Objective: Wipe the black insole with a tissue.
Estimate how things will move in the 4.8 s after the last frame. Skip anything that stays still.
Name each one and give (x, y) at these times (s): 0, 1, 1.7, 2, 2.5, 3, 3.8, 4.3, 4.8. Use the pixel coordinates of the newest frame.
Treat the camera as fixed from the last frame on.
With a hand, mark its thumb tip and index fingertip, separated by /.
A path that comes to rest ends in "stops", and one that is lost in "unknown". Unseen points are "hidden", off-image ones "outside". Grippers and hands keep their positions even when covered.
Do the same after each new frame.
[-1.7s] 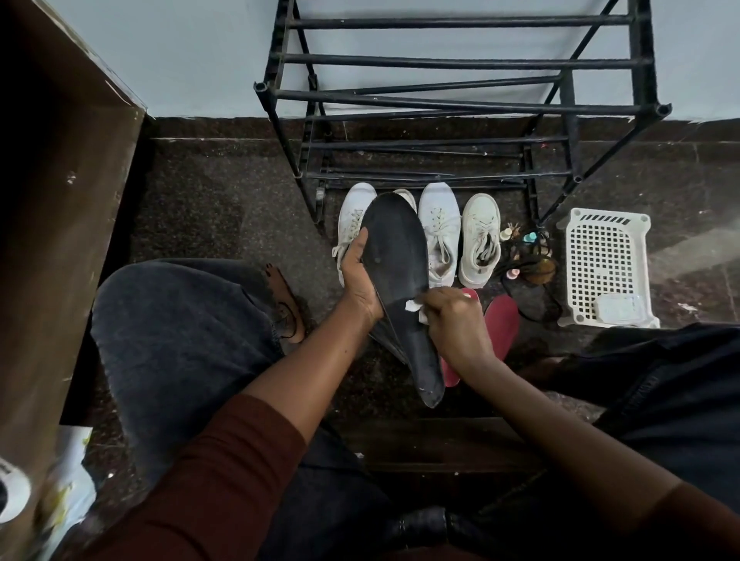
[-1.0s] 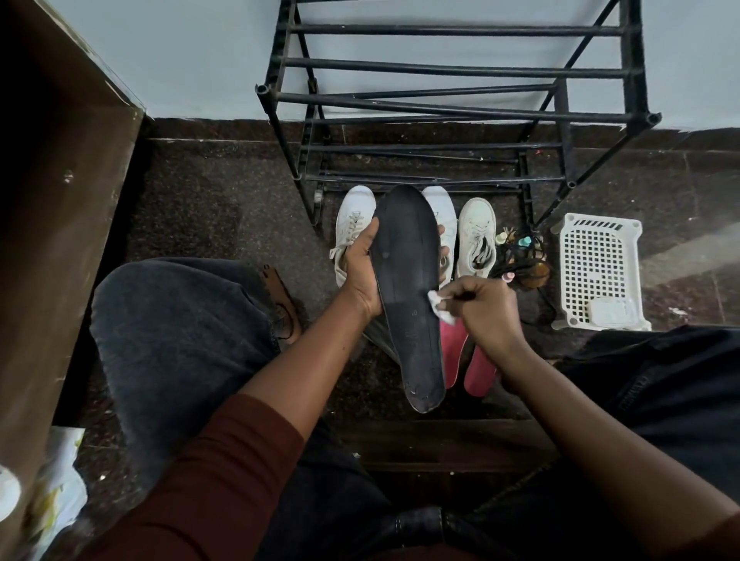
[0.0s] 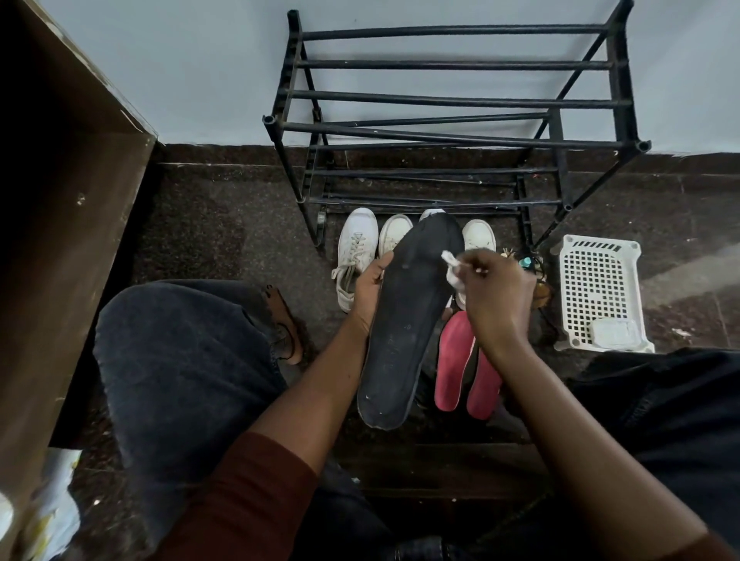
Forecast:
black insole: (407, 315) (411, 335) (413, 325) (416, 327) (411, 329) (407, 331) (421, 341) (416, 336) (429, 320)
crumpled white tissue: (452, 270) (402, 282) (412, 286) (430, 264) (400, 305) (396, 293) (441, 257) (425, 264) (432, 262)
left hand: (398, 257)/(428, 256) (391, 262)/(433, 278) (393, 262)/(438, 271) (406, 263)/(445, 273) (391, 262)/(437, 274) (385, 259)/(427, 273) (408, 266)/(458, 276) (417, 268)/(451, 277) (405, 249)/(463, 270)
right hand: (459, 262)/(452, 255) (419, 288)/(403, 280) (417, 288)/(419, 291) (435, 266)/(439, 272) (409, 306)/(406, 306) (419, 303)/(402, 292) (453, 263)/(450, 258) (438, 269)/(436, 273) (445, 264)/(442, 242)

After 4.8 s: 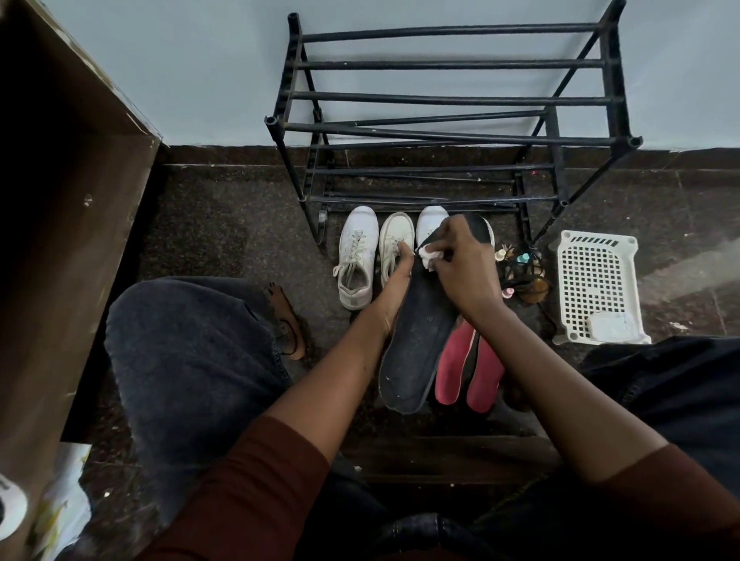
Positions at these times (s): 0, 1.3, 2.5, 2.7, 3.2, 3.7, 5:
black insole: (427, 312) (432, 273) (436, 225) (415, 235) (413, 238) (419, 232) (415, 238)
crumpled white tissue: (429, 257) (429, 252) (415, 265) (391, 311) (400, 320) (413, 316) (423, 316)
left hand: (403, 245)/(459, 264) (410, 242)/(458, 249) (403, 248)/(445, 250) (386, 245)/(448, 254) (378, 247)/(437, 256) (382, 246)/(439, 256) (382, 260)/(434, 266)
right hand: (442, 259)/(439, 237) (436, 252)/(443, 226) (419, 264)/(427, 240) (398, 310)/(401, 285) (410, 317)/(406, 295) (419, 311)/(420, 293) (430, 315)/(421, 309)

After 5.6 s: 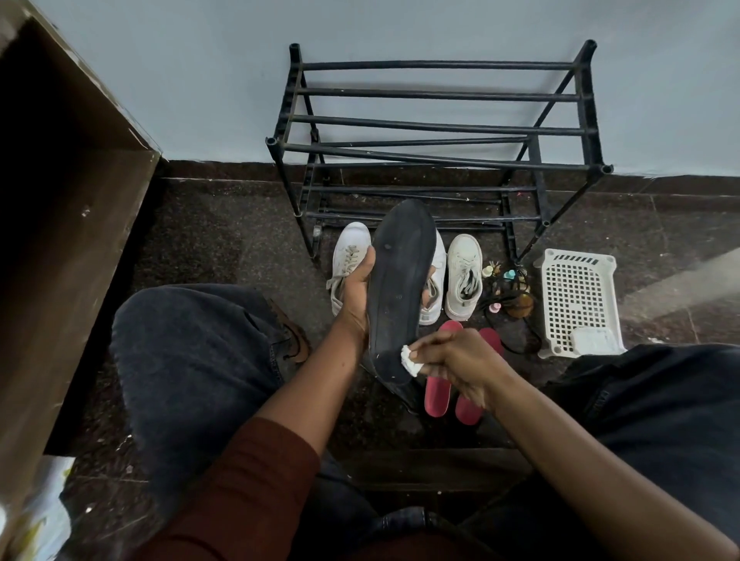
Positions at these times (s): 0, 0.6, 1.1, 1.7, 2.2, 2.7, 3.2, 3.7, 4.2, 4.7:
black insole: (399, 289) (405, 294) (408, 305) (407, 308) (407, 309) (397, 296) (391, 295) (402, 297) (407, 320) (410, 322)
crumpled white tissue: (410, 360) (399, 332) (422, 281) (412, 273) (390, 311) (376, 347) (394, 278) (388, 303) (417, 248) (427, 247)
left hand: (380, 248)/(427, 261) (380, 271)/(410, 267) (387, 273)/(418, 274) (377, 266)/(425, 271) (374, 267)/(420, 276) (375, 253)/(418, 273) (370, 245)/(418, 259) (373, 255)/(416, 271) (388, 261)/(434, 279) (412, 263)/(440, 280)
right hand: (412, 359)/(409, 352) (410, 322)/(399, 317) (432, 276)/(428, 275) (418, 263)/(413, 262) (398, 313)/(389, 308) (385, 351)/(373, 344) (403, 279)/(396, 274) (397, 305)/(389, 300) (426, 248)/(420, 245) (435, 248)/(429, 244)

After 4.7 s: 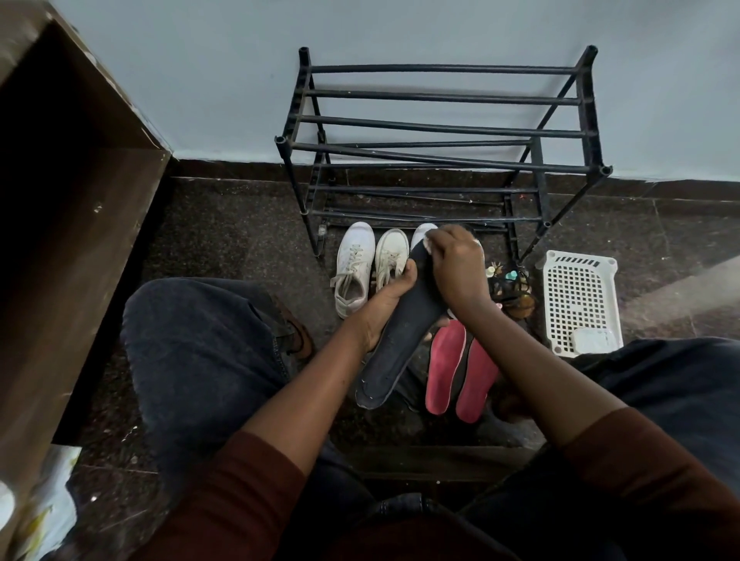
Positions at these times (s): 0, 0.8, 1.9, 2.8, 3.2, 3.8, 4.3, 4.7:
black insole: (412, 315) (416, 315) (413, 309) (413, 303) (413, 299) (421, 312) (426, 312) (421, 315)
crumpled white tissue: (429, 243) (461, 237) (414, 287) (430, 254) (437, 253) (440, 222) (458, 222) (420, 244)
left hand: (415, 257)/(442, 275) (426, 266)/(449, 290) (393, 253)/(442, 276) (379, 253)/(435, 267) (375, 249)/(433, 262) (403, 258)/(446, 279) (403, 256)/(452, 277) (404, 257)/(443, 280)
right hand: (437, 243)/(431, 240) (473, 234)/(467, 234) (417, 292)/(416, 291) (444, 252)/(437, 256) (451, 249)/(442, 248) (454, 219)/(444, 222) (475, 224)/(464, 221) (429, 247)/(417, 241)

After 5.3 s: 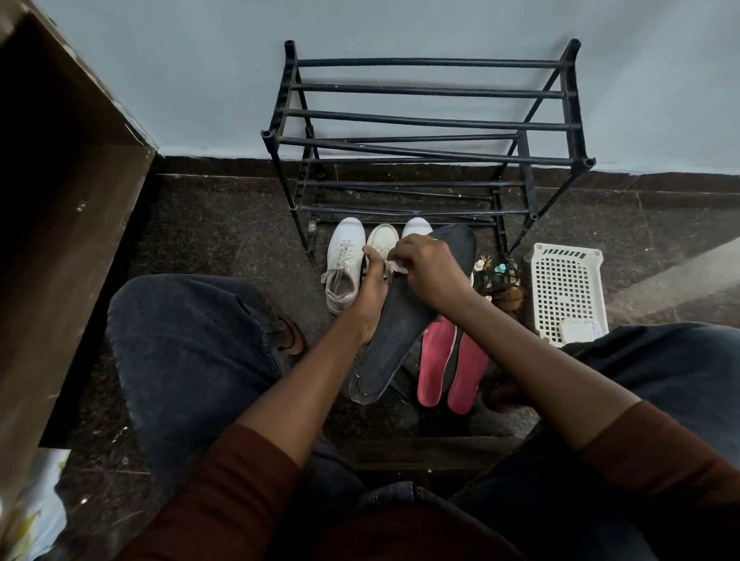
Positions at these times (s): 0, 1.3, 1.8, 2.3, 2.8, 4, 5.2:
black insole: (405, 315) (359, 256) (354, 255) (384, 278) (389, 288) (396, 313) (367, 322)
crumpled white tissue: (395, 265) (398, 298) (393, 316) (410, 228) (384, 276) (401, 250) (367, 326)
left hand: (371, 245)/(414, 266) (324, 216)/(368, 216) (323, 220)/(369, 221) (378, 252)/(408, 252) (359, 226)/(417, 243) (379, 258)/(423, 271) (349, 291)/(380, 298)
right hand: (411, 262)/(391, 255) (412, 298)/(393, 292) (406, 311)/(389, 308) (422, 226)/(413, 218) (406, 279)/(386, 264) (408, 254)/(406, 257) (378, 331)/(370, 331)

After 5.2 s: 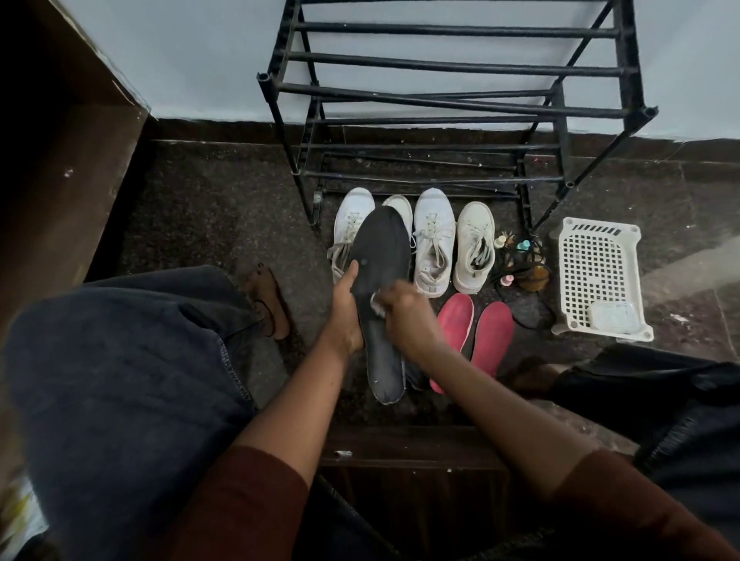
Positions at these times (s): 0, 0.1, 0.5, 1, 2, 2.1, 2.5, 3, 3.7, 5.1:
black insole: (380, 297) (371, 306) (337, 330) (337, 326) (330, 322) stops
crumpled white tissue: (378, 304) (378, 349) (408, 335) (410, 343) (415, 370) (414, 367) (407, 364) (411, 291) (388, 256) (429, 219)
streaked black insole: (384, 338) (384, 338) (384, 338) (384, 338) (383, 342) (383, 340) (384, 330) (404, 254) (419, 212) (416, 194)
left hand: (358, 264)/(394, 273) (347, 272)/(380, 285) (312, 314)/(322, 328) (319, 324)/(314, 333) (394, 354)/(388, 358) (392, 352)/(394, 351) (385, 330)/(410, 338) (382, 248)/(424, 250) (384, 222)/(432, 230) (407, 183)/(447, 191)
right hand: (391, 310)/(382, 310) (386, 349)/(378, 352) (409, 339)/(407, 330) (412, 348)/(407, 340) (417, 368)/(411, 356) (418, 367)/(411, 358) (410, 364)/(399, 360) (421, 286)/(407, 280) (399, 245)/(385, 245) (423, 220)/(418, 211)

